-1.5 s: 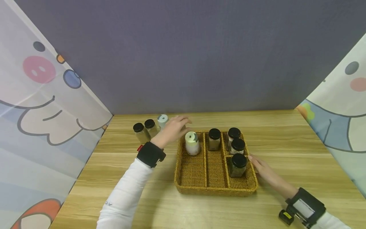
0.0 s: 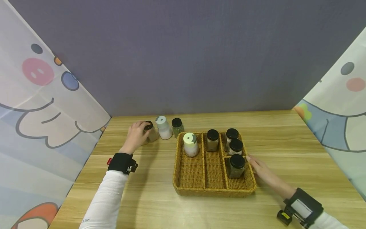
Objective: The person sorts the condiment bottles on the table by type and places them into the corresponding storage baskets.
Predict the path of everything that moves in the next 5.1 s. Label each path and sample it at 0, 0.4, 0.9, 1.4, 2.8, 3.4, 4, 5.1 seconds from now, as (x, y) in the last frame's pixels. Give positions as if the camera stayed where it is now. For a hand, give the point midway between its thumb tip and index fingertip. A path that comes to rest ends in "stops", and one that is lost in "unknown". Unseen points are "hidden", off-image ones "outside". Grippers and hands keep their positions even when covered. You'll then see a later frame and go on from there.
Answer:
black-lidded jar of tan spice: (144, 140) (144, 140) (144, 140) (142, 137) (141, 136) (146, 135) (153, 133) (174, 128)
left hand: (148, 129) (143, 129) (140, 129) (138, 130) (138, 130) (145, 130) (153, 128) (176, 121)

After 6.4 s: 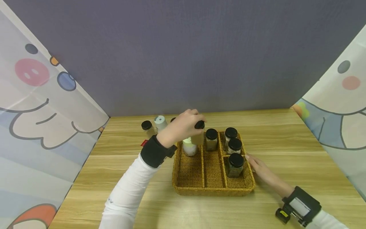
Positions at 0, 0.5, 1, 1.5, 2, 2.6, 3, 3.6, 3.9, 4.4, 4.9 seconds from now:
black-lidded jar of tan spice: (198, 132) (207, 140) (211, 147) (214, 150) (213, 152) stops
left hand: (206, 128) (215, 135) (220, 143) (222, 146) (222, 148) (220, 150) (220, 150) (221, 151) (220, 151) (219, 150) (213, 148)

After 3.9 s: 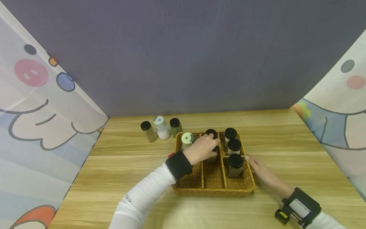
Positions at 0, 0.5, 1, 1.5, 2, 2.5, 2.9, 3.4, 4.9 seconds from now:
left hand: (220, 151) (219, 151) (212, 149) (196, 138) (186, 134) (170, 129) (158, 128) (151, 126) (147, 126)

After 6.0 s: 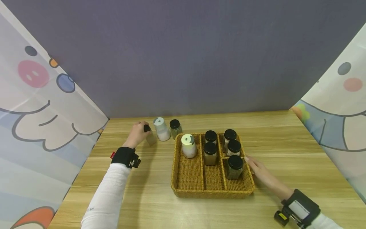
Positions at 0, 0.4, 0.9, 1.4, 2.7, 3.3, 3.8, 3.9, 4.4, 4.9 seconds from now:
black-lidded jar of brown spice: (149, 134) (150, 134) (154, 133) (161, 133) (173, 138) (180, 144) (186, 147) (187, 148) (195, 152) (205, 156)
left hand: (146, 129) (148, 127) (153, 126) (160, 127) (175, 132) (181, 139) (188, 144) (190, 145) (198, 149) (209, 155)

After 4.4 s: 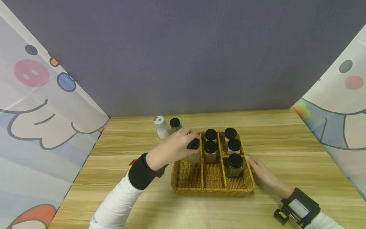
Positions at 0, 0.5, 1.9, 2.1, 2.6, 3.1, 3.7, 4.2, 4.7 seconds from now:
black-lidded jar of brown spice: (193, 150) (203, 155) (213, 165) stops
left hand: (198, 148) (209, 153) (219, 165) (219, 166) stops

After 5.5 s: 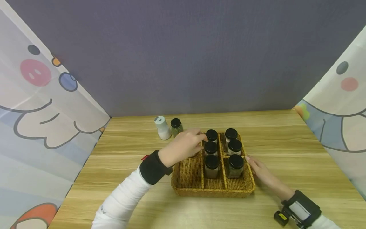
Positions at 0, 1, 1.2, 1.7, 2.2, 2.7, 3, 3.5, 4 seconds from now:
left hand: (205, 146) (178, 125) (174, 124) (168, 122) (165, 122) stops

